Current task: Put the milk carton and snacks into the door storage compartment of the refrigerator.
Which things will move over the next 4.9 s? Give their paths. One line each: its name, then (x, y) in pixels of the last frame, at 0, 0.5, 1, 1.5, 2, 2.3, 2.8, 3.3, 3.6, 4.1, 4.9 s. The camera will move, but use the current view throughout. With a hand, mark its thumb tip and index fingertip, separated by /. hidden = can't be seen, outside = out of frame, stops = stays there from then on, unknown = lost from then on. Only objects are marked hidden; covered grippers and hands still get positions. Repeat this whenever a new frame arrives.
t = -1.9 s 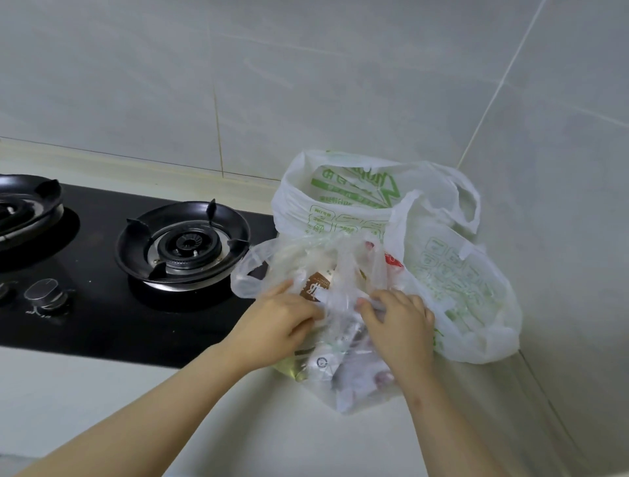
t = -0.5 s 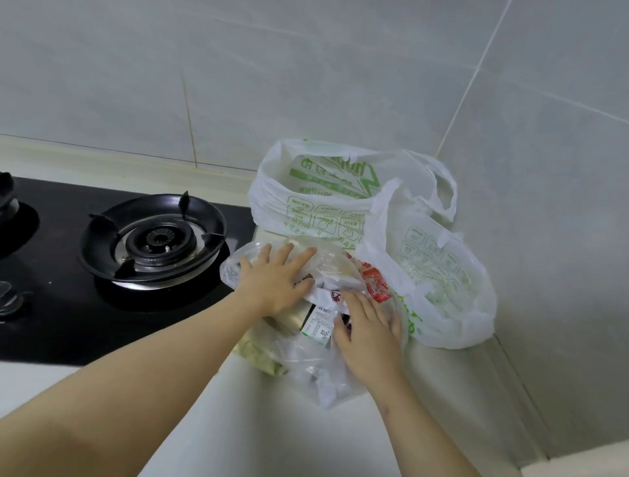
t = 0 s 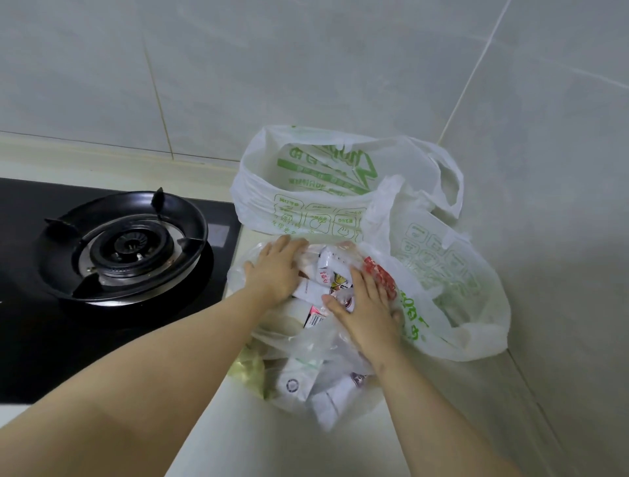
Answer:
clear plastic grocery bag: (313, 329) (311, 331) (308, 331) (305, 335) (310, 333) (313, 336) (309, 335) (310, 343) (310, 344) (310, 344) (302, 341)
small white milk carton: (305, 354) (305, 354) (305, 354) (305, 354) (305, 354) (305, 354) (305, 354) (305, 354) (311, 351) (311, 347) (273, 325)
left hand: (287, 264)/(307, 240) (314, 297)/(306, 278) (310, 369)/(305, 323) (278, 371)/(270, 365) (285, 383)/(272, 393) (267, 395)/(263, 374) (233, 392)/(236, 376) (244, 380)/(237, 382) (287, 382)/(283, 361) (315, 389)/(305, 337) (285, 307)/(284, 273)
right hand: (326, 293)/(352, 260) (359, 318)/(344, 291) (338, 365)/(339, 366) (342, 374)/(338, 367) (344, 382)/(336, 367) (353, 395)/(356, 346) (354, 443)/(363, 400) (318, 411)/(292, 357) (293, 399)/(301, 364) (325, 385)/(316, 366) (308, 302)/(303, 269)

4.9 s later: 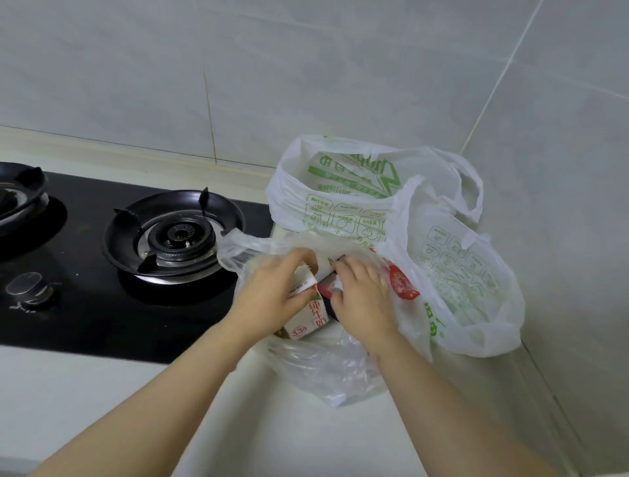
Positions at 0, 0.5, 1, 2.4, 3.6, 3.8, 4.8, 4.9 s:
clear plastic grocery bag: (329, 320) (330, 311) (332, 305) (321, 293) (335, 306) (340, 302) (363, 295) (363, 295)
small white milk carton: (304, 305) (297, 250) (302, 239) (306, 260) (297, 269) (296, 263) (73, 338) outside
small white milk carton: hidden hidden hidden (337, 257) (349, 266) (347, 256) (179, 290) (106, 342)
left hand: (316, 287)/(317, 257) (302, 227)/(296, 194) (305, 213)/(299, 177) (310, 219)/(306, 209) (302, 255)/(307, 223) (304, 259)/(302, 221) (73, 330)/(12, 274) outside
right hand: (335, 289)/(331, 260) (333, 295)/(362, 248) (327, 279)/(336, 254) (333, 263)/(340, 262) (361, 271)/(360, 255) (352, 262)/(351, 239) (167, 291)/(179, 238) (96, 342)/(93, 285)

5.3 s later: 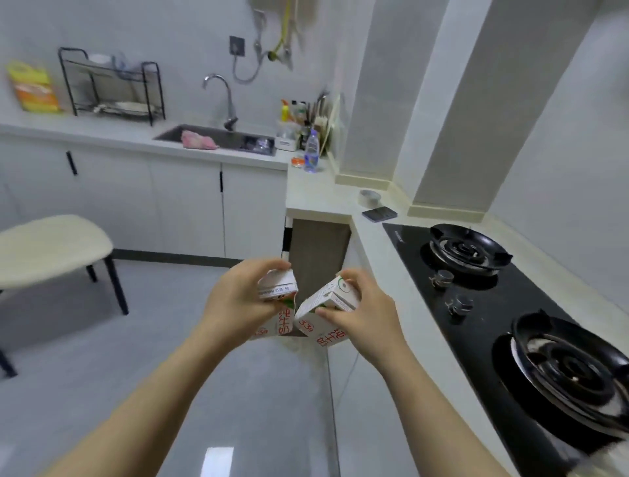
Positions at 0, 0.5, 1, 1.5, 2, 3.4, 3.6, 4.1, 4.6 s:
small white milk carton: (276, 303) (33, 318) outside outside hidden outside outside outside outside
small white milk carton: (327, 311) (56, 309) outside outside hidden hidden hidden outside outside
left hand: (281, 299)/(289, 265) outside outside unknown
right hand: (316, 311)/(334, 280) (27, 307)/(32, 268) outside outside unknown

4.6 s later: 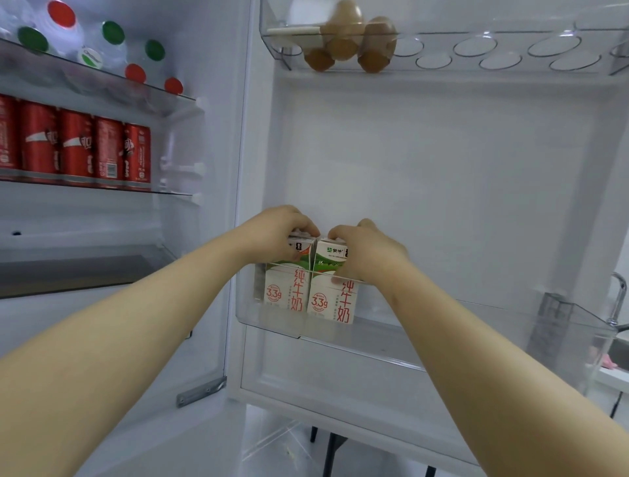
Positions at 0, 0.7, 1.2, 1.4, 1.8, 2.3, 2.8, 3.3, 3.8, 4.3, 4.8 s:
small white milk carton: (288, 275) (290, 277) (285, 260) (285, 260) (285, 260) hidden hidden hidden hidden hidden hidden
small white milk carton: (333, 281) (335, 281) (347, 310) (347, 310) (347, 310) hidden hidden hidden hidden hidden hidden
left hand: (302, 254)/(318, 234) (314, 238)/(317, 234) (336, 216)/(336, 194) (385, 244)/(386, 229) outside/(595, 466) unknown
right hand: (331, 269)/(328, 237) (330, 266)/(329, 237) (366, 224)/(375, 205) (424, 260)/(435, 239) outside unknown

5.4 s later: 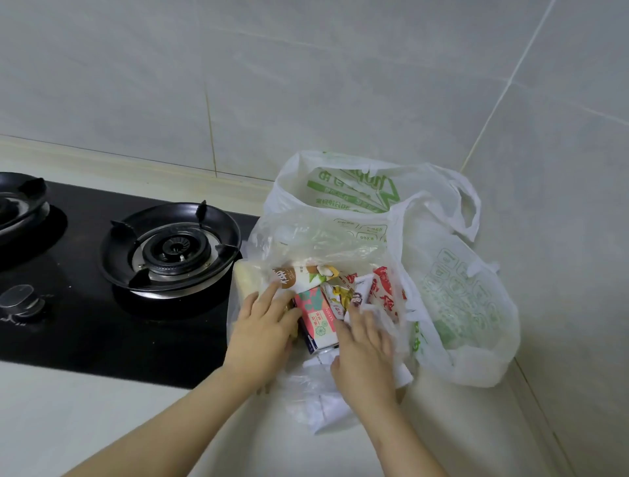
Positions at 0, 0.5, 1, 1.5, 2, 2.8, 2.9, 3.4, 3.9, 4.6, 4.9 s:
clear plastic grocery bag: (319, 315) (322, 327) (325, 318) (329, 328) stops
desiccated coconut pouch: (290, 277) (299, 276) (302, 282) (319, 317) (326, 321) (277, 389) (231, 409) hidden hidden hidden hidden
left hand: (282, 348)/(292, 322) (287, 300)/(288, 267) (271, 288)/(281, 284) (270, 297)/(288, 292) (326, 328)/(283, 282) (278, 457)/(250, 387) outside/(206, 421) unknown
right hand: (330, 364)/(334, 317) (310, 343)/(319, 301) (323, 329)/(324, 309) (340, 309)/(329, 313) (357, 343)/(368, 328) (296, 434)/(289, 408) (254, 456)/(248, 435) unknown

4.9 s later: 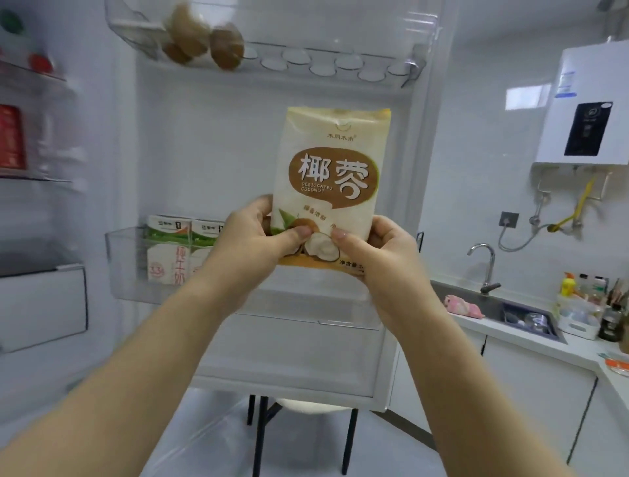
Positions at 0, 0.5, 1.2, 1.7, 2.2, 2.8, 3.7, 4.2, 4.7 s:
desiccated coconut pouch: (330, 189) (249, 153) (186, 205) (171, 235) (163, 235) (155, 239) hidden hidden hidden
left hand: (313, 224)/(309, 202) (236, 180)/(232, 162) (163, 214)/(161, 201) (133, 222)/(137, 227) (149, 201)/(145, 190) (312, 322)/(310, 306) unknown
right hand: (330, 228)/(340, 218) (254, 189)/(263, 177) (207, 224)/(208, 224) (196, 239)/(203, 252) (216, 216)/(224, 225) (341, 330)/(346, 318) unknown

